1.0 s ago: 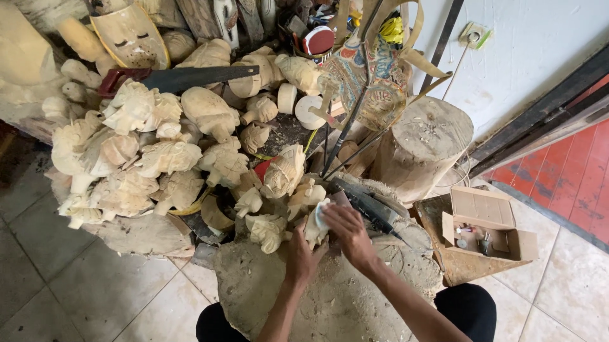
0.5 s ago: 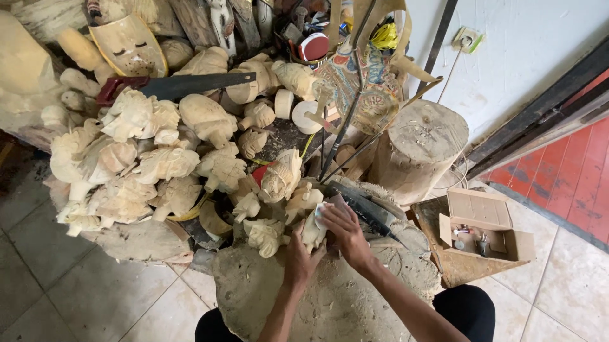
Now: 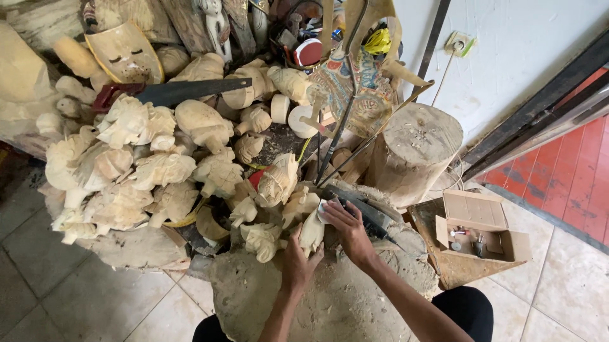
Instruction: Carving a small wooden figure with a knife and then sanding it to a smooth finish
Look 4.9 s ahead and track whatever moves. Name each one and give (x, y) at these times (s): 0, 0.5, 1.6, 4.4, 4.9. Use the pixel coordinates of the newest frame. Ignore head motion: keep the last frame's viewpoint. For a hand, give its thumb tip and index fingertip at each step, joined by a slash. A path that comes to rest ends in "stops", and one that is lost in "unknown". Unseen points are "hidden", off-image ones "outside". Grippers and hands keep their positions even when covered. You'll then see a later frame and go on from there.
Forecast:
small white sandpaper piece: (324, 210) (321, 212) (308, 229) (325, 214) (325, 210)
right hand: (338, 220)/(321, 210) (340, 224)/(318, 213) (321, 237)/(305, 225) (332, 233)/(318, 217) (333, 230)/(316, 219)

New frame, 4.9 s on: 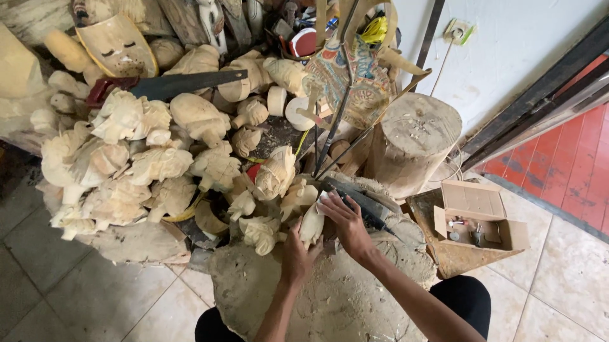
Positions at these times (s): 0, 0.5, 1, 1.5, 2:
small white sandpaper piece: (322, 202) (324, 205) (319, 207) (313, 215) (310, 221)
right hand: (329, 223)/(313, 211) (332, 232)/(308, 220) (324, 232)/(307, 219) (325, 233)/(309, 221) (327, 229)/(304, 223)

